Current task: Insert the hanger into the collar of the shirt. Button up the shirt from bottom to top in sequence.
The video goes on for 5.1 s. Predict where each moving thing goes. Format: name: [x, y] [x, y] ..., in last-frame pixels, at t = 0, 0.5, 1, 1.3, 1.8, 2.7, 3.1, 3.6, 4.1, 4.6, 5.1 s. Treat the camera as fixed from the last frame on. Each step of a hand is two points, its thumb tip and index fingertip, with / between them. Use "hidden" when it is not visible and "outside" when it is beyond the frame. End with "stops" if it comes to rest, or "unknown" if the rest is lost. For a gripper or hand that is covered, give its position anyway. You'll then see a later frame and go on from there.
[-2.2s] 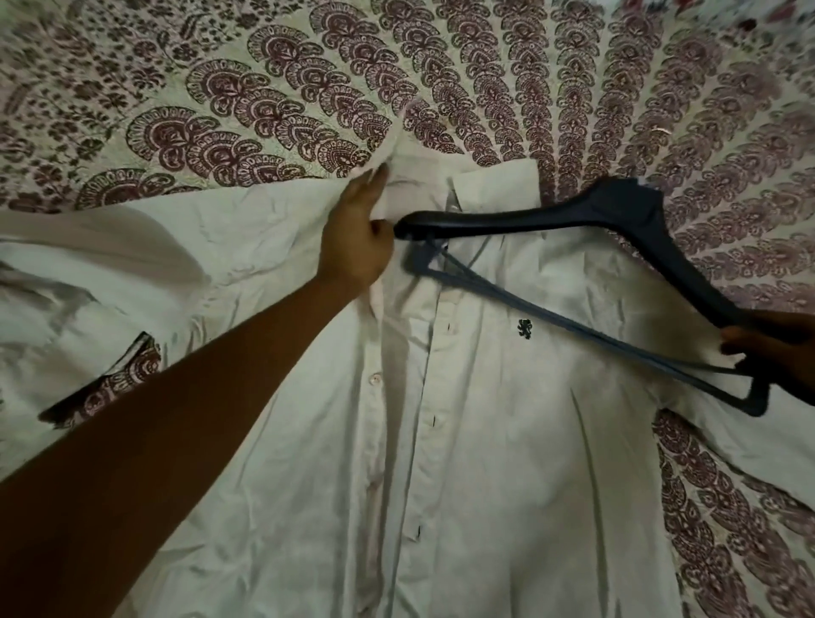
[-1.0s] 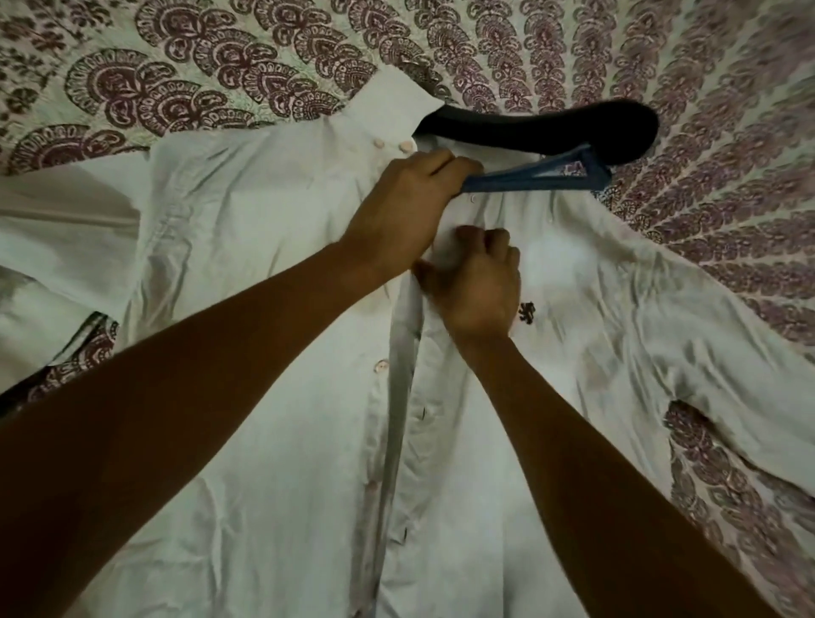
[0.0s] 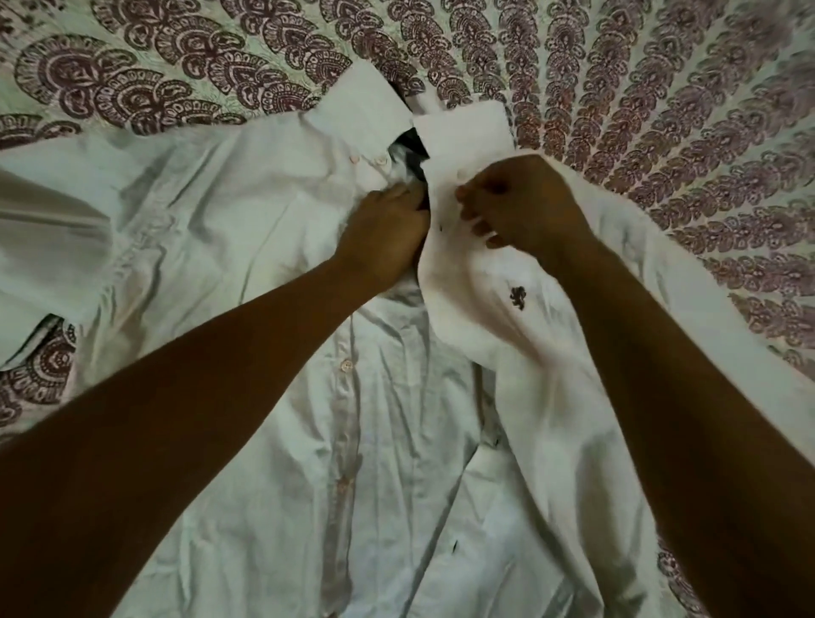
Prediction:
black hanger with blue bar: [407, 159] [407, 159] [406, 158] [405, 153] [399, 211] stops
white button-up shirt: [357, 561] [360, 551] [362, 555] [363, 555] [356, 563] [347, 471] [354, 524] outside outside outside outside
left hand: [408, 238]/[418, 231] [415, 223]/[417, 238] [403, 191]/[418, 206] [413, 203]/[417, 202] [369, 248]/[378, 236] [401, 370]/[396, 327] [418, 548]/[431, 510] outside outside outside outside
right hand: [462, 186]/[462, 206] [443, 246]/[480, 196] [413, 281]/[443, 222] [417, 291]/[436, 231] [411, 289]/[439, 221] [437, 406]/[452, 354] outside/[426, 578] outside outside outside outside

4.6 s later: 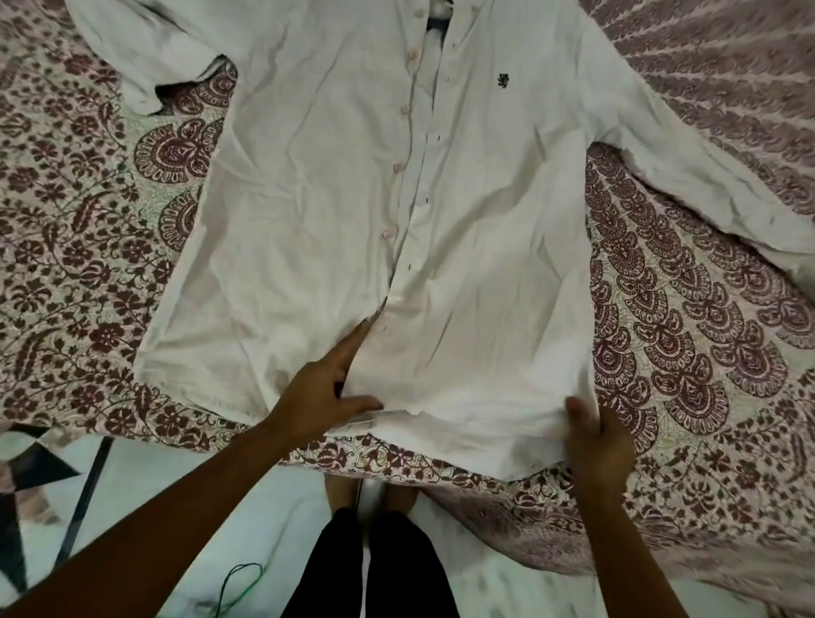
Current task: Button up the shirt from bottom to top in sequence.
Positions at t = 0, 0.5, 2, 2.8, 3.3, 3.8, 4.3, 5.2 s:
white button-up shirt: [401, 178] [401, 179] [393, 181] [380, 178] [366, 203] [375, 216] [379, 215] [383, 216]
left hand: [386, 407]/[372, 313] [382, 415]/[349, 383] [390, 243]/[386, 222] [199, 288]/[162, 289] [187, 325]/[164, 297] [334, 437]/[351, 400] [342, 447]/[356, 426] [347, 415]/[350, 394]
right hand: [576, 399]/[572, 416] [592, 419]/[592, 429] [398, 249]/[422, 243] [361, 300]/[375, 273] [319, 419]/[354, 375] [426, 393]/[407, 408] [358, 433]/[359, 413] [391, 426]/[395, 426]

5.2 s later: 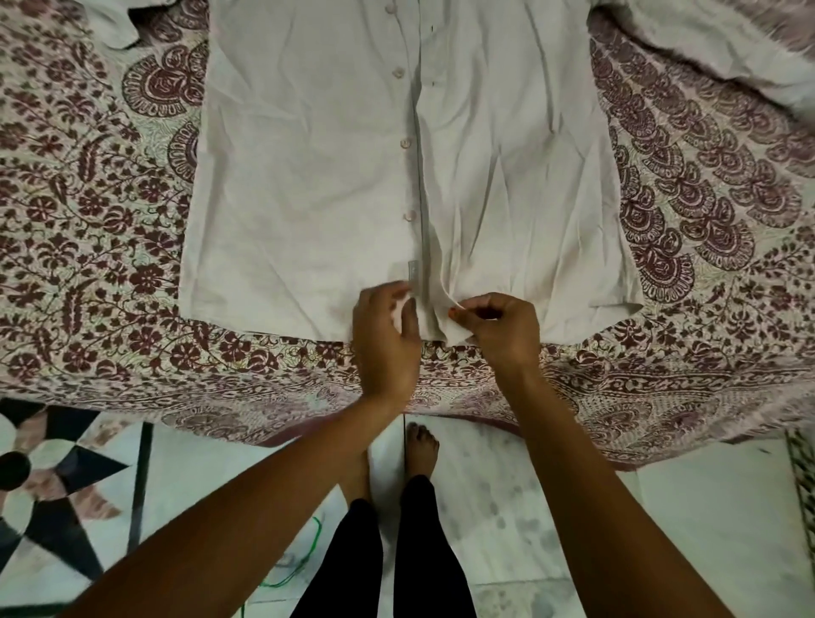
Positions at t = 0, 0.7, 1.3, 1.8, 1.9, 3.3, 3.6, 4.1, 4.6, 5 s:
white button-up shirt: [407, 92] [405, 90] [404, 89] [404, 86] [402, 85] [401, 77] [400, 74] [401, 78] stops
left hand: [409, 300]/[407, 281] [387, 270]/[393, 260] [406, 211]/[403, 206] [407, 219]/[412, 209] [405, 220]/[411, 211] [395, 222]/[399, 201] [394, 222]/[384, 200] [386, 166]/[391, 166] [391, 135]/[395, 135] [405, 140]/[411, 136]
right hand: [451, 308]/[457, 304] [429, 239]/[439, 238] [431, 218]/[427, 226] [420, 208]/[415, 214] [420, 210]/[412, 214] [412, 219]/[417, 225] [413, 219]/[406, 221] [429, 153]/[428, 151] [415, 140]/[423, 141] [418, 149]/[426, 136]

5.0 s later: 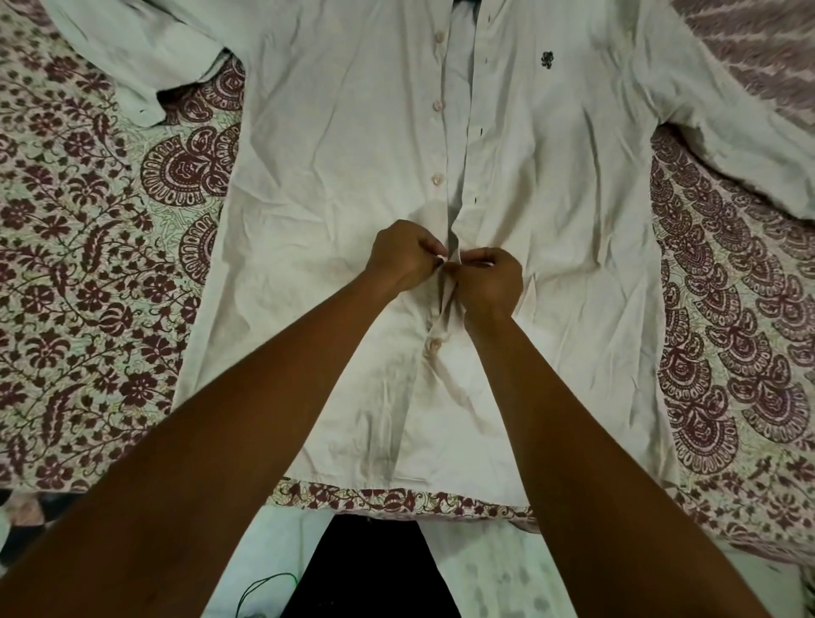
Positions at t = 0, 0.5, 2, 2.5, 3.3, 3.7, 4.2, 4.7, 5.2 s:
left hand: [436, 259]/[443, 253] [435, 260]/[437, 253] [432, 265]/[416, 248] [432, 268]/[419, 247] [428, 171]/[422, 165] [445, 179]/[438, 185] [447, 185]/[447, 178] [447, 184]/[445, 175] [444, 188]/[439, 179]
right hand: [449, 267]/[460, 256] [452, 255]/[467, 250] [437, 260]/[454, 265] [440, 266]/[448, 265] [459, 190]/[465, 195] [461, 184]/[461, 188] [464, 173]/[454, 176] [458, 174]/[449, 182] [454, 177]/[442, 192]

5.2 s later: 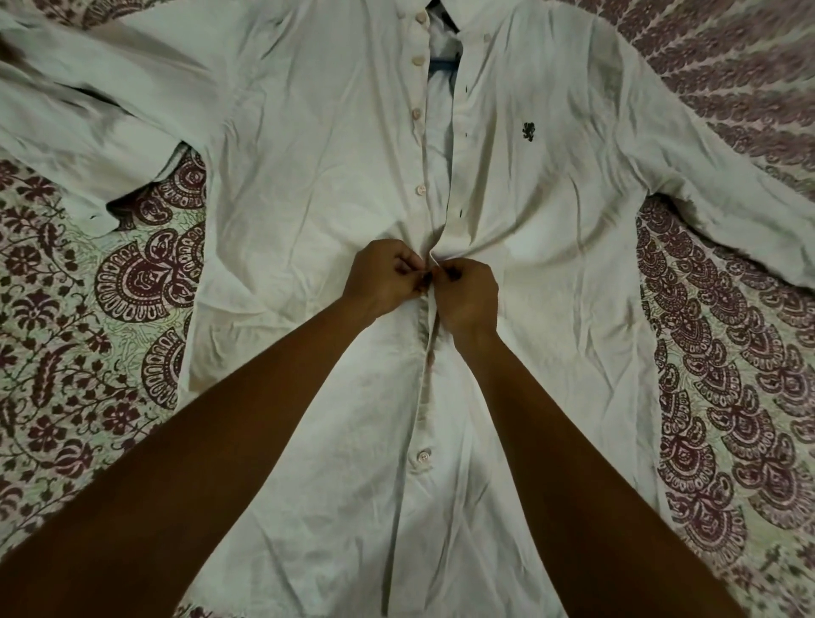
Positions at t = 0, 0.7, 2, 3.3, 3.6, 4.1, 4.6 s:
left hand: [428, 279]/[422, 270] [429, 284]/[427, 272] [425, 265]/[409, 248] [423, 264]/[408, 251] [423, 274]/[407, 252] [413, 230]/[402, 220] [427, 181]/[423, 182]
right hand: [438, 267]/[425, 286] [435, 267]/[429, 276] [425, 270]/[429, 265] [425, 274]/[433, 294] [432, 277]/[434, 282] [450, 200]/[449, 194] [457, 205]/[477, 187]

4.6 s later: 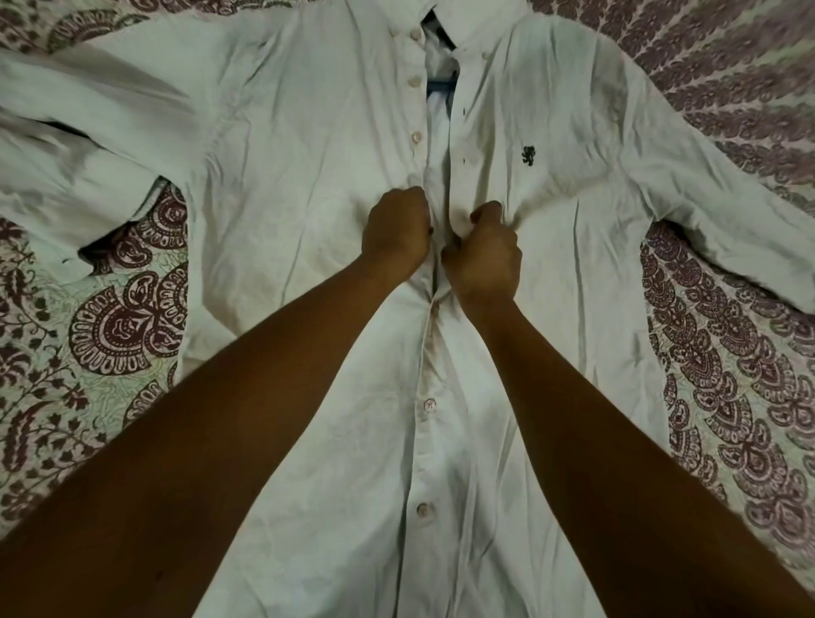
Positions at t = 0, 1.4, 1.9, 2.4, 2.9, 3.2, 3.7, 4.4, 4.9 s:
left hand: [424, 211]/[420, 211] [424, 224]/[423, 214] [428, 208]/[418, 215] [414, 219]/[406, 207] [404, 140]/[403, 127] [409, 130]/[404, 118] [429, 125]/[415, 123] [431, 139]/[432, 134] [430, 138]/[429, 133]
right hand: [456, 238]/[477, 217] [440, 219]/[455, 210] [418, 224]/[457, 213] [424, 226]/[435, 222] [448, 138]/[452, 131] [431, 150]/[456, 140] [459, 121]/[468, 117] [433, 140]/[456, 127] [449, 148]/[458, 136]

